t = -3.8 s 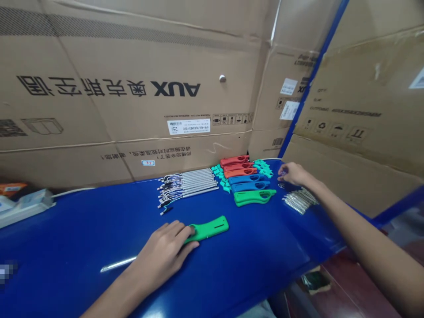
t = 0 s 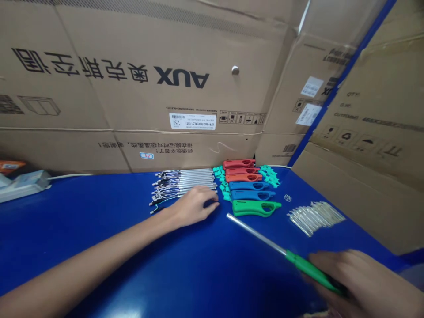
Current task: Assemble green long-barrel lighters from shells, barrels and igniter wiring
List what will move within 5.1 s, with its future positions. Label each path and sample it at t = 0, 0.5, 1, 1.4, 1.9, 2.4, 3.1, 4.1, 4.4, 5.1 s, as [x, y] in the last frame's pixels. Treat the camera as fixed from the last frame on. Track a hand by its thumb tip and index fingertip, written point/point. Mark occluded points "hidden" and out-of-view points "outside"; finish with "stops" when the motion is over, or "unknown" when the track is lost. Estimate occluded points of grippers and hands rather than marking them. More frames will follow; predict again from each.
green lighter shell cover half: [315, 272] [179, 250] [175, 247] [176, 244] [176, 250] [179, 244] [205, 225] [195, 222] stops
green lighter shell base half: [313, 276] [180, 253] [176, 253] [176, 249] [177, 260] [180, 260] [187, 255] [178, 263] stops
metal barrel with igniter wiring: [258, 235] [161, 248] [151, 251] [100, 249] [150, 256] [152, 255] [146, 258] [83, 266] stops
small dark-handled screwdriver: [338, 284] [224, 223] [192, 257] [193, 255] [196, 254] [196, 247] [211, 224] [196, 254] stops
clear lighter fuel tube: hidden hidden hidden hidden hidden hidden [195, 246] [184, 249] stops
left hand: [218, 202]/[218, 203] [164, 256]/[168, 255] [161, 252]/[164, 253] [158, 249]/[167, 249] [160, 258]/[163, 257] [158, 254]/[156, 259] [160, 268]/[167, 251] [163, 253]/[169, 257] [163, 254]/[169, 258] [163, 254]/[168, 261]
right hand: [308, 272]/[320, 287] [186, 256]/[188, 251] [182, 257]/[182, 257] [181, 253]/[180, 250] [183, 250]/[186, 256] [184, 242]/[183, 247] [204, 221]/[207, 225] [187, 253]/[187, 255] [187, 258]/[189, 258] [187, 258]/[189, 258]

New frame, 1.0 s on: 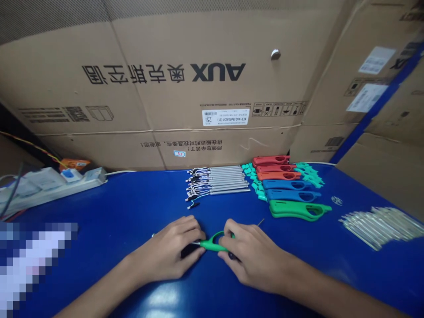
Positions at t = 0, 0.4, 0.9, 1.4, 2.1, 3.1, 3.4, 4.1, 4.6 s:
green lighter shell cover half: [217, 242] [218, 239] [218, 246] [222, 240] [243, 223] [233, 219] stops
green lighter shell base half: [217, 248] [216, 245] [218, 255] [222, 256] [228, 252] [222, 258] [221, 259] stops
metal barrel with igniter wiring: [193, 243] [152, 237] [193, 248] [195, 247] [190, 250] [142, 250] stops
small dark-handled screwdriver: [233, 254] [234, 253] [237, 252] [238, 245] [248, 222] [238, 252] [239, 254] stops
clear lighter fuel tube: hidden hidden hidden hidden [236, 244] [225, 246] [225, 247] stops
left hand: [204, 245]/[206, 247] [200, 242]/[207, 243] [203, 251]/[205, 250] [201, 247]/[198, 252] [204, 262]/[208, 245] [207, 247]/[212, 251] [207, 248]/[212, 253] stops
right hand: [223, 253]/[222, 253] [223, 249]/[220, 245] [224, 247]/[227, 253] [226, 239]/[224, 243] [241, 219]/[243, 223] [229, 250]/[229, 252] [230, 255]/[232, 255] stops

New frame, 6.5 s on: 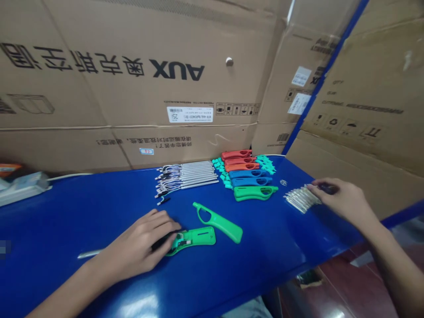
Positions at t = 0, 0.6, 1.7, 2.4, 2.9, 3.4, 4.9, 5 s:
green lighter shell base half: [189, 238] [186, 245] [185, 241] [187, 237] [187, 238] [200, 235] [190, 237] [189, 237]
metal barrel with igniter wiring: [94, 254] [152, 241] [94, 248] [144, 239] [139, 240] [157, 233] [159, 230] [160, 230]
small dark-handled screwdriver: [328, 188] [198, 230] [200, 230] [261, 179] [285, 160] [222, 205] [199, 240] [198, 241]
teal plastic trigger: [179, 238] [176, 241] [177, 232] [273, 169] hidden hidden hidden hidden
left hand: [173, 234]/[183, 232] [154, 248]/[162, 241] [169, 232]/[173, 237] [161, 236]/[166, 226] [140, 241]/[155, 230] [162, 234]/[171, 232] [161, 230]/[165, 233] [160, 230]/[164, 233]
right hand: [309, 186]/[312, 188] [192, 244]/[192, 242] [187, 233]/[180, 227] [273, 167]/[276, 165] [276, 166]/[278, 163] [209, 205]/[208, 207] [196, 240]/[197, 237] [195, 240]/[196, 235]

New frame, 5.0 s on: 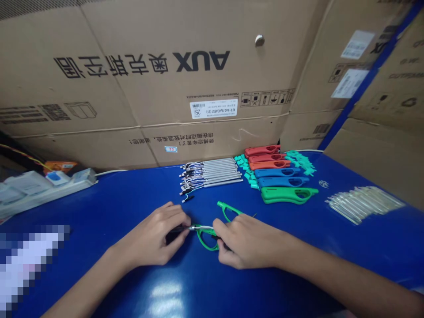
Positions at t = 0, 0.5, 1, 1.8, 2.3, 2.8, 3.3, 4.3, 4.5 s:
green lighter shell base half: [215, 238] [227, 244] stops
metal barrel with igniter wiring: [185, 229] [183, 208] [169, 194] [196, 209] [203, 200] [205, 199] [204, 201] [206, 204] [206, 205]
small dark-handled screwdriver: [224, 244] [238, 220] [238, 215] [232, 218] [240, 208] [244, 208] [246, 211] stops
left hand: [186, 229]/[190, 232] [181, 212]/[188, 208] [166, 192]/[157, 194] [187, 212]/[184, 208] [182, 201]/[178, 195] [184, 204]/[177, 199] [184, 207]/[175, 199] [185, 203]/[175, 195] [185, 203]/[176, 194]
right hand: [222, 243]/[222, 238] [223, 219]/[223, 216] [226, 213]/[225, 212] [223, 215]/[218, 213] [233, 203]/[230, 205] [231, 201]/[229, 202] [232, 202]/[228, 206] [228, 209]/[225, 205] [231, 210]/[228, 211]

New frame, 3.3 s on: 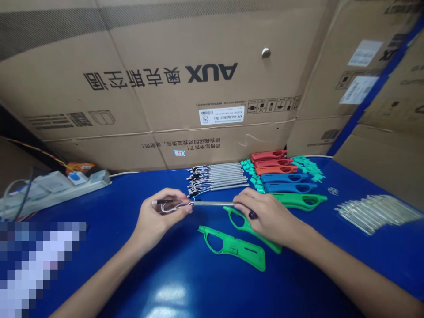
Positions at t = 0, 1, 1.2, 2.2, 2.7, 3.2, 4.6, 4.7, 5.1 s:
metal barrel with igniter wiring: [211, 203] [213, 207] [213, 207] [213, 209] [213, 210] [214, 212] [216, 209] [215, 211] [214, 219]
small dark-handled screwdriver: [252, 215] [252, 217] [253, 218] [251, 217] [251, 216] [249, 217] [252, 214] [250, 215] [246, 221]
left hand: [192, 209]/[184, 201] [193, 205]/[184, 197] [194, 205]/[185, 196] [198, 209]/[190, 208] [195, 208]/[191, 208] [196, 212]/[191, 211] [186, 204]/[189, 200] [192, 215]/[198, 208] [200, 227]/[208, 226]
right hand: [238, 205]/[234, 209] [235, 212]/[231, 208] [237, 213]/[235, 214] [237, 216]/[238, 216] [237, 218]/[238, 214] [238, 216]/[240, 214] [240, 211]/[243, 212] [241, 212]/[243, 212] [242, 213]/[240, 217]

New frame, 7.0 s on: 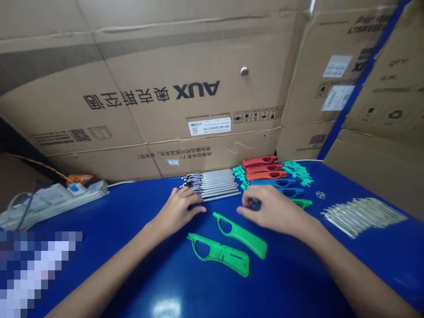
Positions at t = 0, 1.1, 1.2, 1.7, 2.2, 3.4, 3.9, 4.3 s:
green lighter shell cover half: [242, 235] [215, 247] [214, 249] [213, 250] [214, 249] [208, 221] [205, 216] [201, 206]
green lighter shell base half: [220, 254] [214, 254] [214, 254] [214, 254] [214, 254] [208, 225] [205, 220] [202, 209]
small dark-handled screwdriver: [254, 205] [229, 246] [228, 248] [228, 248] [228, 250] [241, 228] [240, 222] [240, 206]
left hand: [205, 209]/[203, 204] [188, 244]/[197, 218] [189, 245]/[199, 227] [189, 244]/[196, 243] [188, 244]/[196, 242] [175, 218]/[183, 218] [177, 220]/[179, 219] [173, 215]/[174, 218]
right hand: [240, 208]/[246, 209] [224, 255]/[220, 251] [224, 258]/[221, 253] [222, 260]/[220, 252] [221, 261]/[219, 253] [233, 229]/[230, 230] [232, 221]/[227, 221] [230, 208]/[229, 203]

